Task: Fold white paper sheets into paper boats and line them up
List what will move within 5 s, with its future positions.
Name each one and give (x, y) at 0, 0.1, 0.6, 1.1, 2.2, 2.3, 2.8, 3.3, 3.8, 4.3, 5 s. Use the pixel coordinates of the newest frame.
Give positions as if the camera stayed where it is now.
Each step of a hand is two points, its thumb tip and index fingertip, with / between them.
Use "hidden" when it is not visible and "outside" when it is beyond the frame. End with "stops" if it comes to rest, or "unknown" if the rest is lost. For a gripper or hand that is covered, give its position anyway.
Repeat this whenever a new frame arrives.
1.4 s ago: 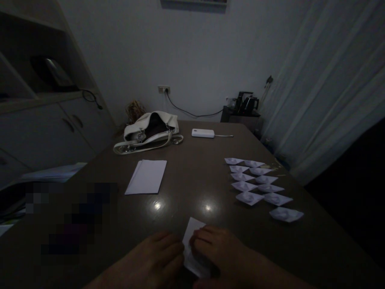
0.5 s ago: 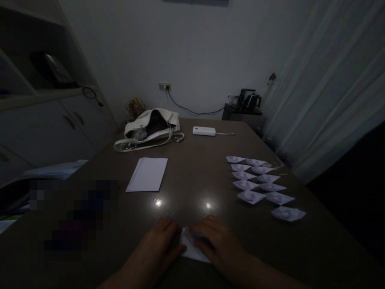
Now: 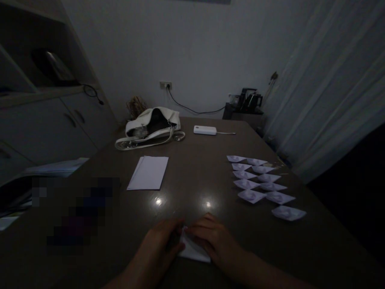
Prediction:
folded white paper sheet: (195, 246) (195, 246) (197, 235) (198, 234) (200, 243) (200, 244) (201, 237) (205, 230) (205, 220) (201, 239) (198, 223)
left hand: (176, 245)/(185, 224) (176, 244)/(185, 223) (191, 252)/(191, 234) (193, 234)/(192, 216) (200, 219)/(197, 220) (200, 220)/(198, 222) (201, 218)/(194, 230) (203, 220)/(202, 235) (206, 222)/(200, 247) (200, 222)/(195, 250) (191, 214)/(191, 202)
right hand: (193, 239)/(181, 235) (193, 239)/(180, 237) (200, 225)/(196, 226) (212, 213)/(213, 219) (204, 219)/(206, 224) (202, 221)/(205, 221) (204, 214)/(206, 222) (210, 210)/(211, 217) (213, 202)/(215, 210) (206, 215)/(210, 224) (204, 218)/(208, 222)

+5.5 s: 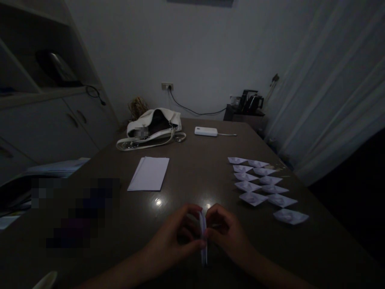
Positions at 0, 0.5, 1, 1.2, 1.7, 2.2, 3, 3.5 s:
folded white paper sheet: (203, 237) (197, 229) (196, 232) (197, 232) (197, 234) stops
left hand: (205, 244)/(203, 214) (189, 216)/(190, 209) (186, 224)/(190, 222) (192, 233)/(197, 226) (188, 232)/(193, 237) (191, 236)/(194, 239) (190, 238)/(198, 240) (188, 225)/(193, 230)
right hand: (203, 232)/(207, 224) (210, 219)/(203, 216) (210, 227)/(195, 218) (208, 227)/(194, 216) stops

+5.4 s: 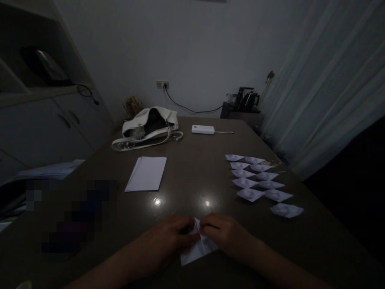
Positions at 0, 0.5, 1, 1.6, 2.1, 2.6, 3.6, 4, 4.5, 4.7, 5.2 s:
right hand: (203, 230)/(201, 235) (204, 243)/(200, 238) (202, 243)/(199, 239) (202, 244)/(198, 240) (204, 240)/(199, 240) (205, 239)/(197, 238) (202, 226)/(203, 223) (214, 245)/(220, 237) (208, 238)/(207, 237) stops

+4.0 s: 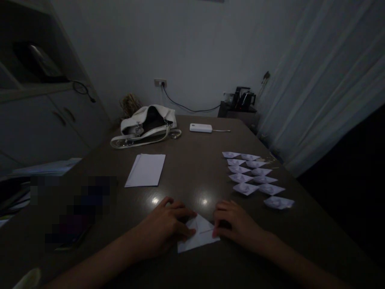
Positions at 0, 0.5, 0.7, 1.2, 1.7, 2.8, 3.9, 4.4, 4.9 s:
left hand: (187, 234)/(197, 237) (185, 236)/(197, 238) (186, 235)/(197, 238) (186, 235)/(196, 238) (187, 235)/(196, 239) (189, 236)/(196, 239) (190, 232)/(195, 228) (194, 235)/(198, 232) (191, 223)/(196, 226)
right hand: (211, 235)/(216, 228) (206, 229)/(204, 228) (206, 228)/(205, 228) (206, 227)/(205, 229) (205, 228)/(204, 229) (207, 224)/(211, 220) (200, 232)/(192, 226) (201, 233)/(191, 220) (200, 240)/(193, 232)

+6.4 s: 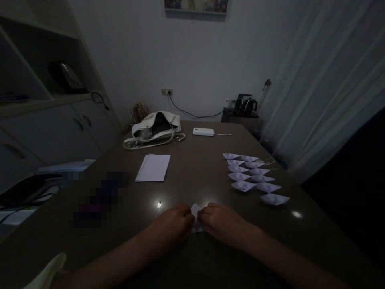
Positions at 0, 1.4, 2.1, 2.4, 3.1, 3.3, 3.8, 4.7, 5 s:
folded white paper sheet: (196, 220) (198, 219) (198, 215) (201, 210) (200, 207) (200, 206) (200, 205) (201, 213) (202, 212)
left hand: (190, 225)/(191, 228) (186, 229)/(194, 225) (193, 220)/(191, 207) (191, 210)/(196, 209) (192, 209)/(191, 209) (191, 208)/(190, 209) (196, 215)/(199, 214) (195, 206)/(192, 217) (196, 206)/(193, 215)
right hand: (202, 222)/(198, 224) (207, 213)/(207, 211) (208, 214)/(203, 209) (208, 209)/(206, 211) (209, 209)/(207, 207) (208, 208)/(207, 205) (206, 213)/(199, 215) (205, 199)/(208, 207) (207, 199)/(209, 205)

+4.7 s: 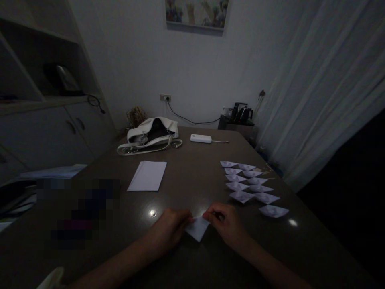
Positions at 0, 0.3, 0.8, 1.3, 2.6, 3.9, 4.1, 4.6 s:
folded white paper sheet: (197, 227) (199, 226) (197, 237) (196, 228) (203, 227) (197, 213) (197, 214) (199, 224)
left hand: (192, 219)/(188, 232) (193, 219)/(190, 229) (197, 235)/(187, 245) (199, 218)/(209, 230) (202, 226)/(206, 217) (200, 219)/(198, 223) (200, 221)/(199, 227) (197, 222)/(199, 214)
right hand: (202, 211)/(206, 220) (204, 212)/(207, 218) (200, 222)/(204, 228) (204, 212)/(209, 214) (203, 224)/(207, 212) (200, 221)/(200, 222) (201, 219)/(201, 221) (203, 220)/(208, 224)

